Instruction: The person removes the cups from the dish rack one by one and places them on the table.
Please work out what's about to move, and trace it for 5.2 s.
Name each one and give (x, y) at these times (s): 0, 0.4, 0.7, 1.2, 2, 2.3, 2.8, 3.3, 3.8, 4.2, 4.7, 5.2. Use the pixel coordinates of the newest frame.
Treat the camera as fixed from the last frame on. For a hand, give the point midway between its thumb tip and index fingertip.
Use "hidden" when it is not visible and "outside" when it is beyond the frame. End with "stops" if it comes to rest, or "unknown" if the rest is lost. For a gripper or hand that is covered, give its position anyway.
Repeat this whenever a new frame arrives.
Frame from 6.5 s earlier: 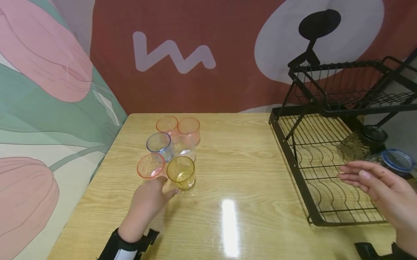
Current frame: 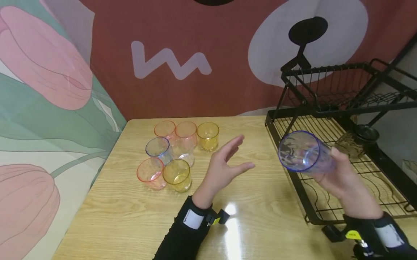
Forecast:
blue translucent cup: (306, 154) (267, 155) (262, 153) (245, 146) (214, 153) (211, 151) (206, 151) stops
dark grey translucent cup: (356, 142) (356, 142) (356, 142) (356, 142) (356, 142) (356, 142) (338, 138) (337, 136) (338, 141) (318, 144) (252, 115) (252, 150)
left hand: (249, 150) (264, 161) (258, 159) (244, 152) (215, 158) (213, 157) (207, 158) (206, 160) (207, 167) (210, 167) (255, 159) (258, 161)
right hand: (313, 146) (276, 149) (269, 145) (278, 148) (329, 137) (338, 134) (356, 130) (356, 129) (357, 137) (342, 140) (295, 132) unknown

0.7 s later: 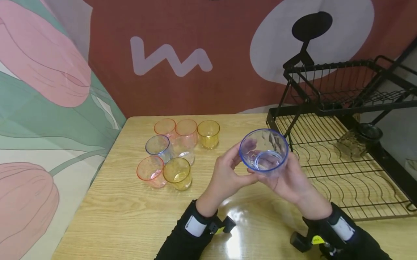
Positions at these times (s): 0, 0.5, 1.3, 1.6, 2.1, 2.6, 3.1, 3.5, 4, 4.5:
blue translucent cup: (265, 153) (247, 146) (215, 152) (212, 150) (207, 150) stops
dark grey translucent cup: (359, 140) (359, 140) (359, 140) (359, 140) (344, 138) (342, 136) (343, 142) (325, 146) hidden (257, 153)
left hand: (260, 159) (245, 151) (216, 157) (213, 156) (208, 157) (207, 158) (207, 166) (211, 166) (257, 159) (260, 161)
right hand: (272, 144) (280, 147) (332, 136) (341, 133) (359, 129) (359, 128) (360, 136) (345, 139) (298, 131) unknown

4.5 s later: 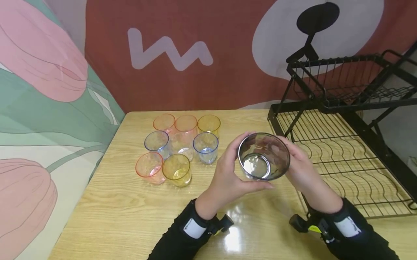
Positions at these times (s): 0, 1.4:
dark grey translucent cup: (263, 157) (210, 173)
left hand: (262, 160) (211, 174)

